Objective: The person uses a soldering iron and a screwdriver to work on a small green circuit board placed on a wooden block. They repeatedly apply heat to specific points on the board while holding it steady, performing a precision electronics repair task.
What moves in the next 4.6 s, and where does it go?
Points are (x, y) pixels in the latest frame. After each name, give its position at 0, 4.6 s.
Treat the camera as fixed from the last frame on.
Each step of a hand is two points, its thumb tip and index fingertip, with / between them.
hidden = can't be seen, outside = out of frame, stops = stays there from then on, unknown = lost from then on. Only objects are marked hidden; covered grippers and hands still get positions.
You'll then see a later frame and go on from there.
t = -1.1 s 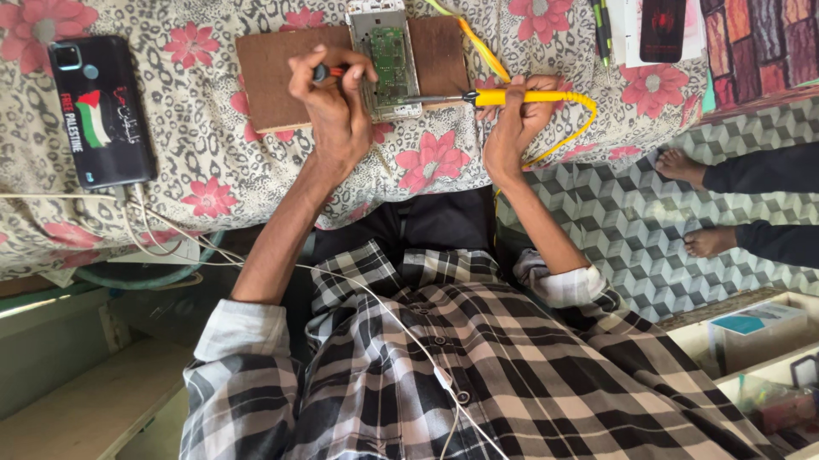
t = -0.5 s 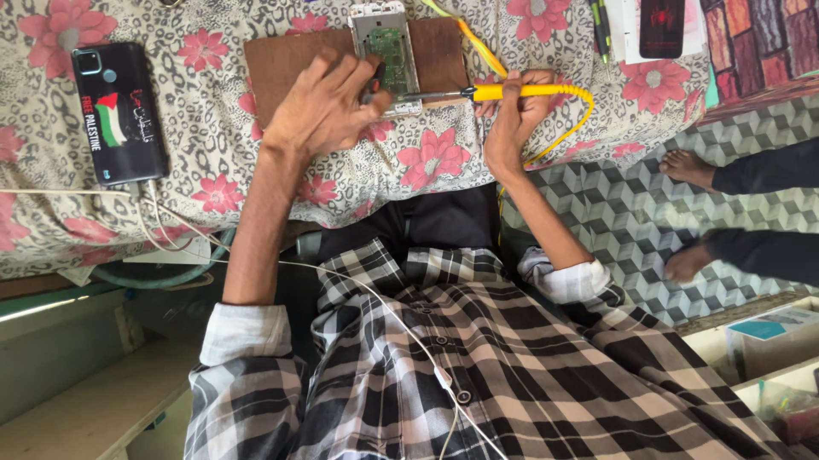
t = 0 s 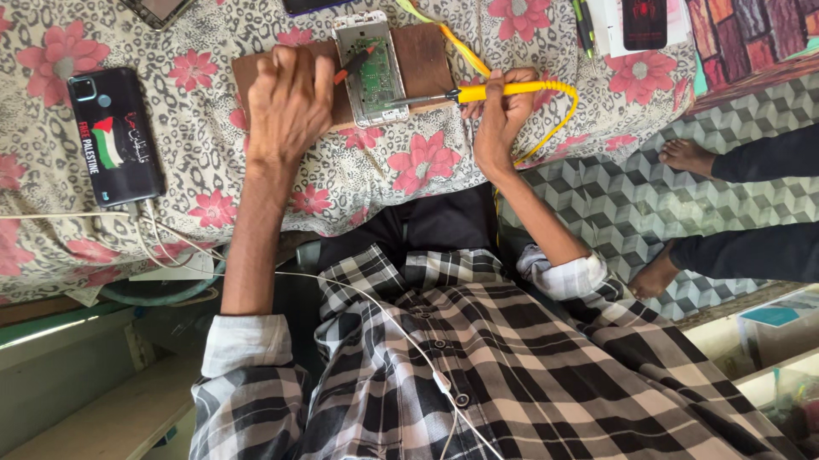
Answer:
yellow soldering iron: (476, 93) (519, 72)
orange and black screwdriver: (351, 68) (405, 41)
smartphone with Palestine flag case: (115, 135) (82, 111)
left hand: (313, 75)/(305, 77) (99, 103)/(48, 92)
right hand: (495, 72)/(499, 81) (542, 49)/(540, 63)

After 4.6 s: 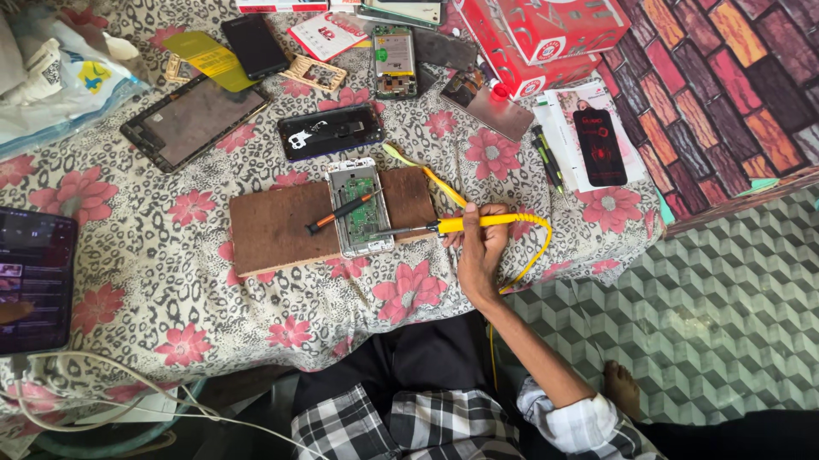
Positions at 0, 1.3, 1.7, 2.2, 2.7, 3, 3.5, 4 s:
orange and black screwdriver: (343, 211) (343, 211) (343, 211) (343, 211) (344, 203) (294, 185) (297, 182) (303, 178)
smartphone with Palestine flag case: (28, 281) hidden (48, 237) (83, 278) stops

